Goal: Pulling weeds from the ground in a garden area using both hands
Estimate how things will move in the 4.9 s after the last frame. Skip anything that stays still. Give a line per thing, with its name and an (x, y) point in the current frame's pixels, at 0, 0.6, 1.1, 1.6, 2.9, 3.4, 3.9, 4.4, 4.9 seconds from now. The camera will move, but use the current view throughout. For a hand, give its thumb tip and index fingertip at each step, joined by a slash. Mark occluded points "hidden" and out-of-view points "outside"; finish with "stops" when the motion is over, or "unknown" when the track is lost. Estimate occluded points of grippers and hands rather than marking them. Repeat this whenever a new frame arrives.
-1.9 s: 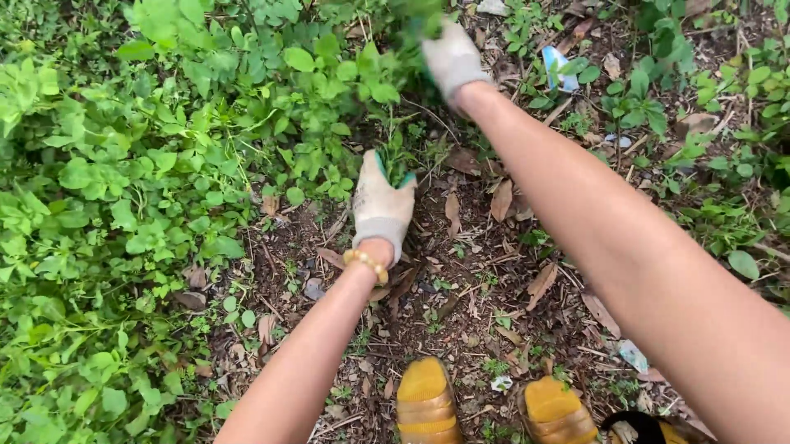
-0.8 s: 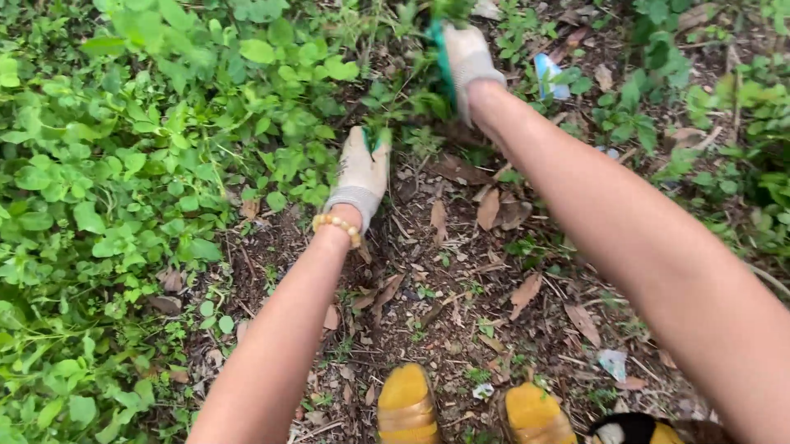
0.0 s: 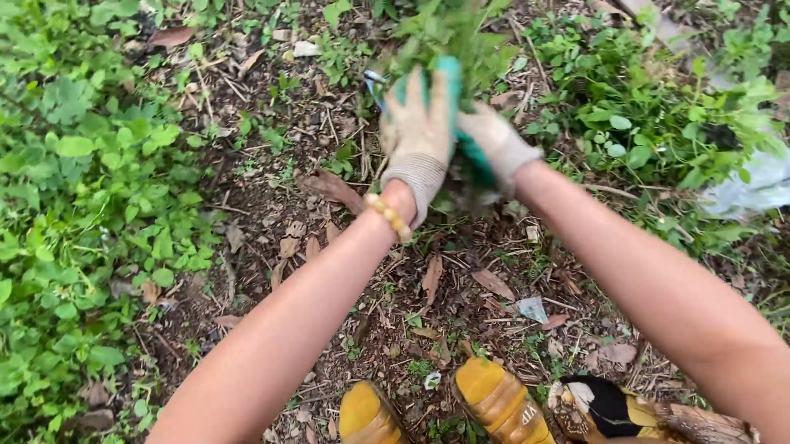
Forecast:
bunch of leafy weeds: (459, 49) (612, 84) hidden hidden hidden hidden hidden hidden hidden
handful of light green weeds: hidden hidden hidden hidden hidden hidden (177, 154) (135, 152) (151, 264)
left hand: (436, 70)/(417, 68) (461, 229)/(469, 173) (421, 213)/(417, 208) (417, 192)/(421, 198) (334, 147)/(341, 145) (313, 193)/(316, 188) (225, 169)/(167, 173) (175, 172)/(181, 164) (182, 279)/(195, 279)
right hand: (445, 115)/(448, 122) (610, 127)/(651, 53) (483, 168)/(496, 150) (460, 156)/(442, 145) (389, 107)/(384, 93) (345, 176)/(332, 148) (323, 206)/(315, 196) (340, 223)/(327, 214) (283, 172)/(271, 131)

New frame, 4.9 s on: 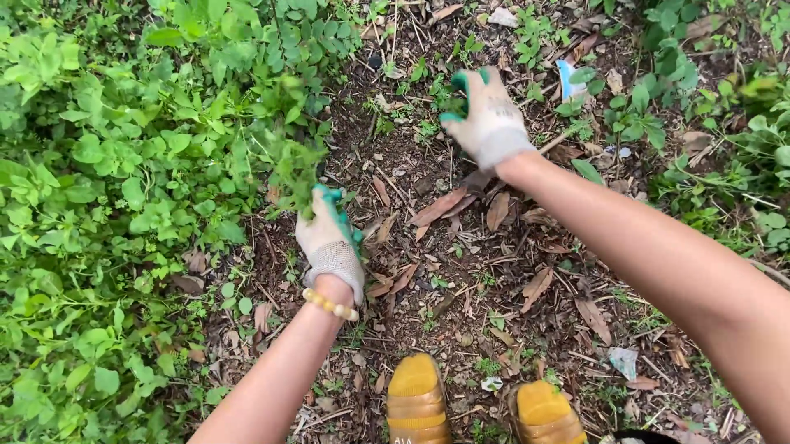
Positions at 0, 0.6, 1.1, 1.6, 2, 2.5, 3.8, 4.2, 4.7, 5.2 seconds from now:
handful of light green weeds: (294, 166) (376, 44) (555, 67) outside hidden hidden hidden hidden hidden hidden
bunch of bright green weeds: hidden hidden hidden hidden hidden outside (625, 53) (741, 182) outside outside
tall weed with round bluish leaves: hidden hidden hidden outside outside outside (752, 145) outside outside outside
left hand: (319, 191)/(322, 196) (377, 86)/(367, 74) (617, 104)/(590, 128) (633, 101)/(553, 86) outside outside (610, 86)/(642, 66) (741, 149)/(668, 170) (745, 48)/(725, 36) (642, 136)/(653, 128)
right hand: (446, 126)/(450, 83) (499, 130)/(495, 124) (628, 146)/(655, 96) (713, 214)/(755, 174) (736, 201)/(775, 173) (667, 77)/(689, 63) (726, 172)/(697, 208) (707, 287)/(718, 286) outside (763, 94)/(785, 74)

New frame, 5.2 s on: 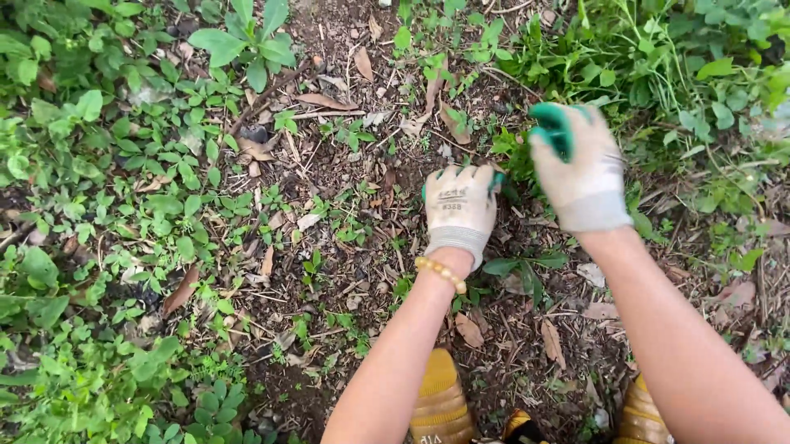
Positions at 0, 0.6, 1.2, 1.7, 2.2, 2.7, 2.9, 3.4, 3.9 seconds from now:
handful of small-leaved weeds: (444, 37) (428, 18) (483, 155) (424, 52) (421, 57) (432, 61) (432, 57) (432, 44) (455, 59)
broad-leaved rosette weed: (251, 43) (251, 43) (269, 8) (246, 24) (226, 84) outside outside outside (337, 133)
narrow-leaved rosette weed: hidden hidden outside outside outside outside outside outside (357, 132)
left hand: (491, 195)/(492, 183) (427, 173)/(435, 172) (277, 28)/(266, 23) (266, 56)/(233, 46) (270, 97)/(251, 103) outside outside outside (309, 135)/(292, 139)
right hand: (541, 135)/(538, 108) (435, 39)/(434, 30) (490, 178)/(485, 179) (441, 102)/(453, 98) (445, 103)/(456, 95) (447, 99)/(454, 96) (447, 103)/(455, 92) (445, 104)/(452, 95) (461, 84)/(469, 81)

